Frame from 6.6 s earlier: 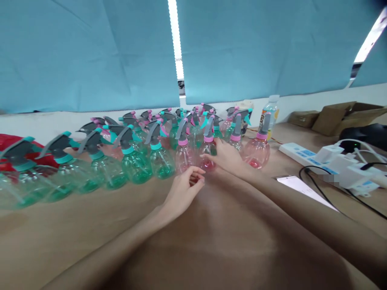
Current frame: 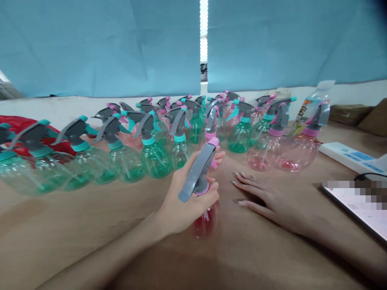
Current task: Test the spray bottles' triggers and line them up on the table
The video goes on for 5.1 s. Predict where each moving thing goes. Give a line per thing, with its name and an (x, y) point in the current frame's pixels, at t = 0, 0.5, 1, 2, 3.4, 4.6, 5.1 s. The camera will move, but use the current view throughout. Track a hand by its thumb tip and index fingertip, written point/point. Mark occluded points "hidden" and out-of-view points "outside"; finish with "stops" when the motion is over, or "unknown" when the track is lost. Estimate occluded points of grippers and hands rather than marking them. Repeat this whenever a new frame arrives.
left hand: (214, 184)/(217, 187) (214, 184)/(217, 189) (213, 188)/(222, 176) (211, 184)/(219, 155) (214, 180)/(215, 156) (213, 183)/(216, 160) (214, 185)/(220, 172)

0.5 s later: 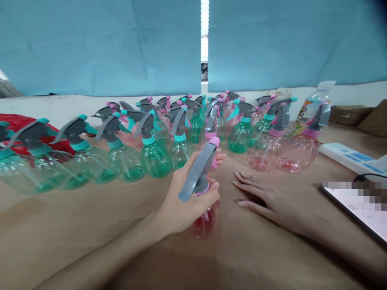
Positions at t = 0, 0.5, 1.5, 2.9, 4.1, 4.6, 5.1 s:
left hand: (215, 184)/(217, 189) (213, 188)/(222, 176) (212, 184)/(219, 155) (214, 180)/(215, 156) (213, 183)/(216, 160) (215, 185)/(220, 172) unknown

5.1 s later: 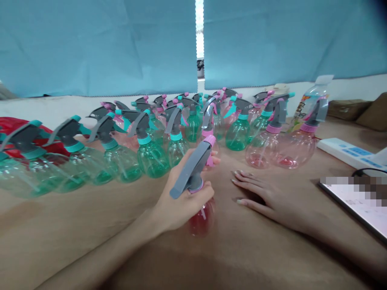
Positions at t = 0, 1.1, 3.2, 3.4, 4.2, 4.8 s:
pink spray bottle with grey trigger head: hidden (198, 195) hidden (200, 196) (238, 183) (264, 174)
right hand: (240, 202)/(233, 180) (240, 202)/(234, 180) (240, 202)/(232, 180) (241, 202)/(232, 180) (239, 201)/(232, 180) (252, 198)/(256, 170)

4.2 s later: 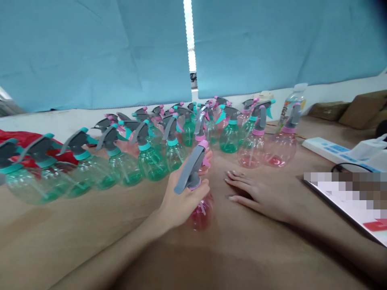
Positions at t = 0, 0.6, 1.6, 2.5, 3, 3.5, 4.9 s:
pink spray bottle with grey trigger head: (222, 179) (242, 170) (228, 146) (227, 143) stops
pink spray bottle with grey trigger head: (254, 143) (254, 143) (254, 143) (254, 143) (254, 140) (258, 148) (199, 192)
right hand: (232, 199)/(226, 180) (238, 192)/(242, 169) (225, 153)/(231, 142) (243, 146)/(245, 138) (254, 139)/(259, 128) (256, 149)/(262, 144) (227, 228)/(219, 186)

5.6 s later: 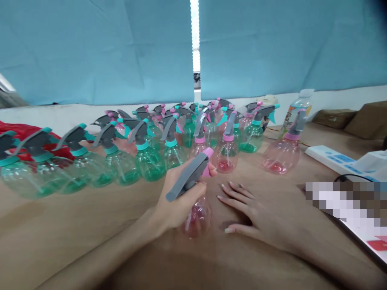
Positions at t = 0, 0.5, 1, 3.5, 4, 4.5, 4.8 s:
pink spray bottle with grey trigger head: (196, 201) (196, 199) (198, 197) (194, 191) (192, 189) stops
left hand: (204, 185)/(216, 173) (202, 184)/(206, 180) (205, 183)/(207, 179) (200, 189)/(210, 181) unknown
right hand: (230, 231)/(220, 196) (229, 223)/(220, 197) (231, 222)/(222, 195) stops

